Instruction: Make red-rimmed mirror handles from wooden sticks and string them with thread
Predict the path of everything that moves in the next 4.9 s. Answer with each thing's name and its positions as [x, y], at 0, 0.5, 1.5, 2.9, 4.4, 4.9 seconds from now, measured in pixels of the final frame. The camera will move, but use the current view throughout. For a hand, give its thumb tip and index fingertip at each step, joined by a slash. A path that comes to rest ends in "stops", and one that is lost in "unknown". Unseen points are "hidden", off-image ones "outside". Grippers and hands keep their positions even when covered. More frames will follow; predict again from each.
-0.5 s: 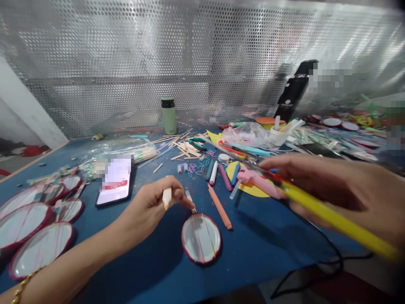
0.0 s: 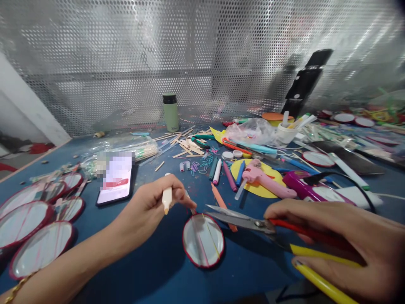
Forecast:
cream marker pen: [167, 198] [171, 195] [169, 195] [146, 191] [163, 231] [160, 228]
scissors with red and yellow handles: hidden hidden [260, 228] hidden [190, 152] [190, 152]
left hand: [188, 189]/[192, 203] [188, 190]/[194, 204] [189, 190]/[193, 203] [153, 187]/[169, 177] [177, 222]/[199, 219] unknown

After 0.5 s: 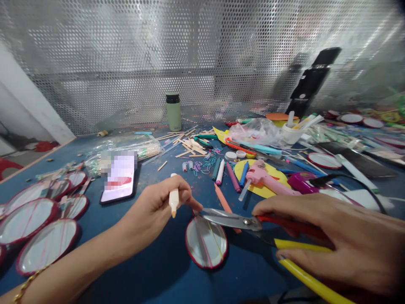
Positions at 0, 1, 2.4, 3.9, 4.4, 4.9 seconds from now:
cream marker pen: [174, 195] [173, 195] [150, 190] [166, 231] [163, 228] [161, 225]
scissors with red and yellow handles: hidden [265, 230] hidden [193, 152] stops
left hand: [192, 190]/[198, 205] [193, 190]/[197, 203] [156, 187]/[173, 177] [181, 222]/[203, 220] unknown

